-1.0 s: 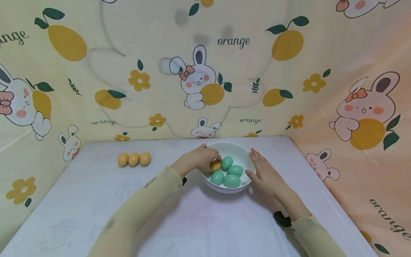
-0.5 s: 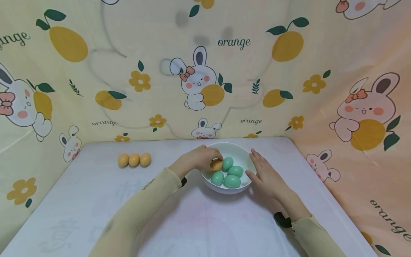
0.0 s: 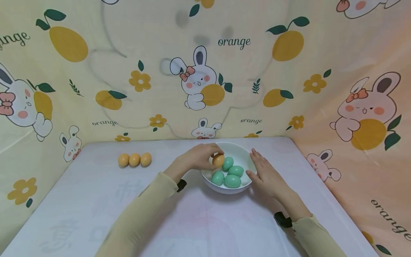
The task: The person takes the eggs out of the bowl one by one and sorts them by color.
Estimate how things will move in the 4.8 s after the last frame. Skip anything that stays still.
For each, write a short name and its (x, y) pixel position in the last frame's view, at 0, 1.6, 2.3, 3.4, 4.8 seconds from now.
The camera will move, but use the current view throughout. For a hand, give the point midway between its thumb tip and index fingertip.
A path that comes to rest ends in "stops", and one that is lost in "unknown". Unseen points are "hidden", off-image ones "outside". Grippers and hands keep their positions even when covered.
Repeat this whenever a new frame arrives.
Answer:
brown egg: (218, 161) (185, 148) (167, 152) (157, 158) (156, 158)
left hand: (224, 161) (189, 148) (171, 151) (162, 158) (163, 157)

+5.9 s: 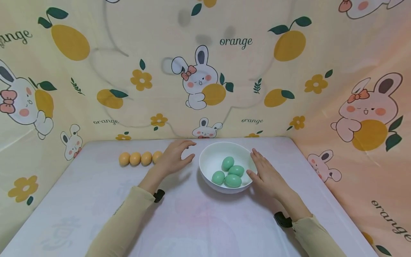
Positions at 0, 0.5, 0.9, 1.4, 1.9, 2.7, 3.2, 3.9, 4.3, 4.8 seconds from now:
green egg: (227, 163) (227, 163) (227, 163) (227, 163) (228, 163) (228, 162) (229, 159) (227, 157) (220, 155) (207, 153)
left hand: (199, 150) (216, 151) (229, 155) (234, 158) (235, 162) (234, 163) (235, 161) (234, 157) (226, 156) (212, 154)

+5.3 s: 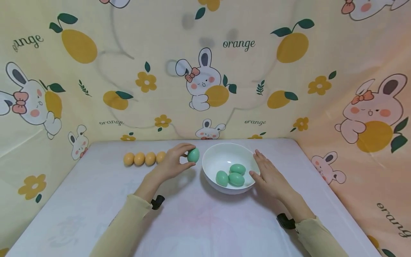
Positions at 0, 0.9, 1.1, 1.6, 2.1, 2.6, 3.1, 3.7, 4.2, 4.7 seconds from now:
green egg: (193, 156) (156, 163) (147, 167) (128, 173) (118, 178) stops
left hand: (199, 156) (162, 164) (154, 167) (135, 172) (126, 178) (125, 179) (127, 175) (145, 166) (172, 159) (200, 156)

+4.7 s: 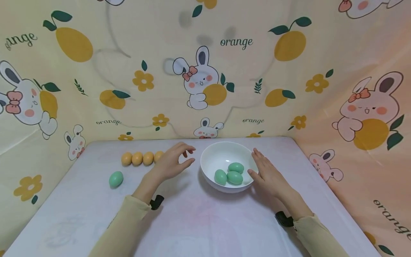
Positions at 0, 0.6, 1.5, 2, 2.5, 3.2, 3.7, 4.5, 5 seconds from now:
green egg: (220, 177) (220, 177) (223, 176) (223, 175) (224, 173) (227, 167) (222, 159) (196, 156) (174, 161)
left hand: (198, 155) (221, 164) (231, 174) (231, 175) (231, 173) (234, 167) (229, 159) (202, 156) (181, 161)

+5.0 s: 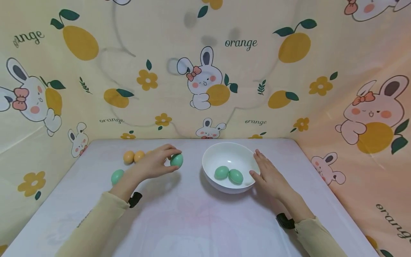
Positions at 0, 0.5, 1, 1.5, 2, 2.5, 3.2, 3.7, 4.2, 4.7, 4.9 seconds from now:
green egg: (177, 161) (163, 170) (151, 174) (137, 176) (130, 178) stops
left hand: (184, 160) (169, 171) (157, 175) (145, 176) (138, 177) (137, 178) (137, 177) (144, 171) (166, 161) (194, 159) (203, 159)

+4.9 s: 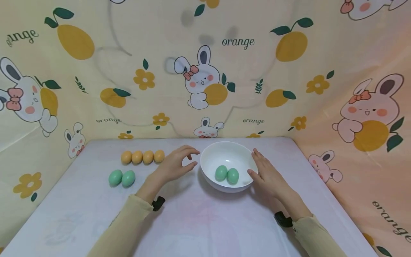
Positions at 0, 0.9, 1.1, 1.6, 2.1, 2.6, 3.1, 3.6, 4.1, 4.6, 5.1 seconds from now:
green egg: (221, 173) (221, 173) (221, 173) (222, 173) (222, 172) (224, 169) (225, 164) (222, 159) (209, 156) (196, 156) (181, 159)
left hand: (201, 158) (228, 165) (228, 168) (228, 172) (228, 172) (230, 169) (232, 165) (227, 159) (214, 156) (202, 156) (187, 159)

